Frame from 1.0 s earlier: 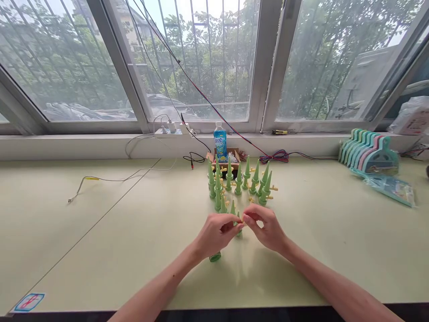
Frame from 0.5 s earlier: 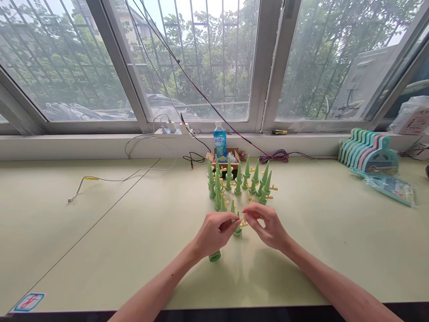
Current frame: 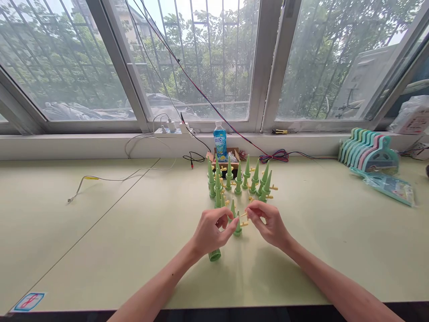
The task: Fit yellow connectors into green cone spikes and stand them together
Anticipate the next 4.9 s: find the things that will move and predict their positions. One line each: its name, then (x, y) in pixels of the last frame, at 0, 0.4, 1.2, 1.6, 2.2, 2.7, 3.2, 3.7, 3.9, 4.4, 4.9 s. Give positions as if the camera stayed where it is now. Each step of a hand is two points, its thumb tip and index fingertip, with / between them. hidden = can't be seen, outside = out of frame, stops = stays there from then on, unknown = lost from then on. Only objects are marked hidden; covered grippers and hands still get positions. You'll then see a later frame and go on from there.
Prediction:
green cone spike: (238, 227) (237, 224) (231, 217) stops
yellow connector: (245, 224) (244, 225) (241, 214) (240, 217) (240, 217) (239, 217) (240, 220) (240, 217) (240, 216) (240, 216) (242, 219)
yellow connector: (243, 215) (246, 213) hidden hidden hidden hidden hidden hidden (254, 230) (254, 232) hidden
left hand: (237, 221)/(232, 226) (240, 226)/(230, 232) (235, 208)/(229, 219) (236, 210)/(231, 219) (236, 211)/(230, 222) (236, 211)/(228, 222) (237, 215)/(225, 224) (236, 211)/(227, 222) (235, 210)/(228, 221) (236, 208)/(226, 220) (237, 213)/(228, 224)
right hand: (248, 212)/(248, 217) (249, 210)/(248, 215) (249, 209)/(248, 214) (245, 213)/(243, 217) (244, 211)/(247, 221) (243, 215)/(244, 222) (242, 215)/(253, 231) (243, 216)/(242, 221) (243, 216)/(241, 218) (245, 215)/(240, 215) (245, 211)/(253, 230)

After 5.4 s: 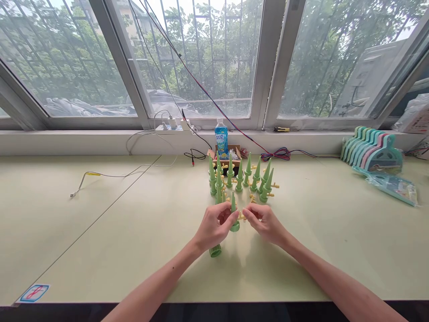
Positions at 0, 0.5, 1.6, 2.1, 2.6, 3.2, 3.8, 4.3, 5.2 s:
green cone spike: (234, 215) (233, 212) (233, 212) (233, 211) (234, 209) (234, 211) (243, 222) (244, 212) (245, 213)
yellow connector: (242, 216) (239, 214) (240, 214) (240, 214) (240, 212) (243, 211) (248, 219) (247, 210) (250, 212)
left hand: (240, 212)/(234, 221) (239, 209)/(233, 220) (238, 212)/(239, 212) (238, 211)/(239, 212) (238, 214)/(239, 214) (238, 215)/(241, 215) (243, 223)/(236, 230) (241, 215)/(236, 222) (223, 231)/(218, 239)
right hand: (243, 210)/(251, 223) (243, 214)/(243, 218) (242, 213)/(246, 221) (242, 211)/(244, 222) (241, 214)/(242, 220) (247, 204)/(248, 217) (255, 203)/(245, 196) (254, 203)/(246, 202) (252, 204)/(252, 209)

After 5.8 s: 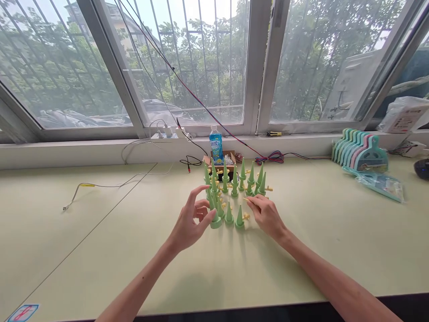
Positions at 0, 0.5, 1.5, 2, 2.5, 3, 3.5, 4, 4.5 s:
green cone spike: (213, 213) (216, 222) (222, 220) (222, 221) (223, 223) (224, 224) (221, 224) (224, 228) (225, 227)
yellow connector: (247, 199) (249, 202) (248, 207) (232, 224) (231, 223) (232, 223) (229, 224) (231, 228) (232, 227)
left hand: (215, 211)/(209, 188) (219, 215)/(216, 218) (224, 216)/(220, 219) (224, 217)/(222, 220) (225, 218)/(222, 222) (228, 225)/(227, 228) (224, 214)/(220, 221) (227, 223)/(224, 227) (228, 224)/(226, 229)
right hand: (249, 201)/(244, 206) (252, 204)/(250, 202) (251, 211)/(246, 209) (238, 226)/(233, 229) (237, 224)/(232, 229) (235, 222)/(234, 230) (235, 226)/(230, 224) (234, 228)/(236, 234) (234, 226)/(244, 237)

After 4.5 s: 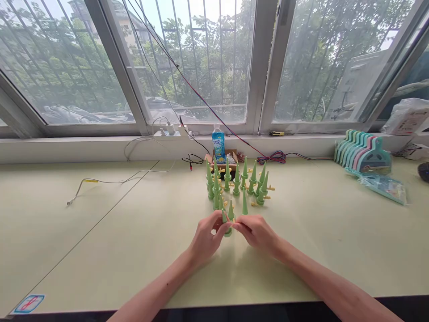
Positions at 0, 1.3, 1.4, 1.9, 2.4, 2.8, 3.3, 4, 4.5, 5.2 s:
green cone spike: (227, 224) (229, 218) (231, 216) (231, 224) (230, 221) (235, 216) (230, 230) (230, 223) stops
yellow connector: (233, 224) (236, 217) (238, 215) (238, 219) (239, 221) (244, 218) (238, 225) stops
left hand: (229, 222)/(227, 226) (218, 216)/(225, 216) (214, 209)/(218, 220) (230, 218)/(230, 235) (232, 225)/(234, 221) (222, 215)/(225, 235) (230, 220)/(225, 242) (231, 227)/(235, 218) (230, 219)/(226, 239) (231, 227)/(233, 224)
right hand: (235, 224)/(245, 235) (240, 217)/(240, 225) (244, 215)/(242, 222) (242, 219)/(239, 225) (242, 219)/(243, 229) (248, 218)/(247, 226) (241, 225)/(239, 231) (241, 219)/(243, 229) (242, 219)/(240, 225) (241, 220)/(242, 230)

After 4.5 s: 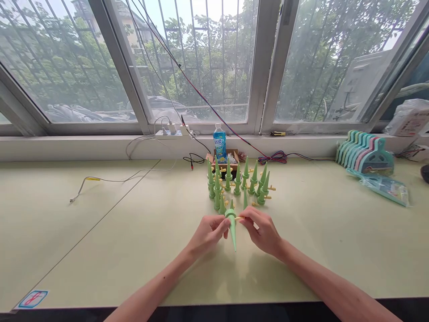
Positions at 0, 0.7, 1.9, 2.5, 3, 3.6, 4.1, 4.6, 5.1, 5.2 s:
left hand: (231, 219)/(226, 238) (232, 226)/(234, 223) (234, 227)/(231, 235) (227, 219)/(226, 221) (234, 223)/(231, 236) (230, 228)/(235, 221) (229, 217)/(225, 236) (234, 225)/(231, 234) (230, 230)/(236, 227) (227, 230)/(236, 223)
right hand: (243, 218)/(241, 225) (242, 219)/(242, 230) (241, 222)/(243, 231) (244, 216)/(245, 226) (241, 220)/(241, 228) (242, 220)/(242, 230) (242, 219)/(240, 226) (240, 222)/(241, 230) (240, 221)/(245, 233) (239, 220)/(246, 233)

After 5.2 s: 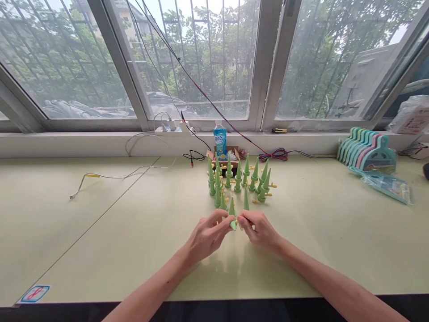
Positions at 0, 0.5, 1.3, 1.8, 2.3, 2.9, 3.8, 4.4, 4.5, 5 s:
green cone spike: (233, 223) (236, 217) (235, 227) (235, 226) (232, 227) (229, 232) (232, 225) stops
left hand: (227, 227)/(237, 220) (229, 215)/(229, 215) (234, 223)/(231, 221) (233, 224)/(232, 224) (232, 219)/(231, 216) (234, 218)/(236, 224) (234, 229)/(237, 227) (230, 224)/(225, 233) (231, 224)/(226, 232) (230, 221)/(216, 236)
right hand: (239, 217)/(246, 230) (244, 211)/(247, 224) (240, 216)/(247, 230) (240, 215)/(247, 229) (238, 219)/(248, 231) (236, 220)/(245, 237) (240, 213)/(248, 232) (256, 197)/(251, 193) (257, 199)/(249, 194) (257, 204)/(250, 199)

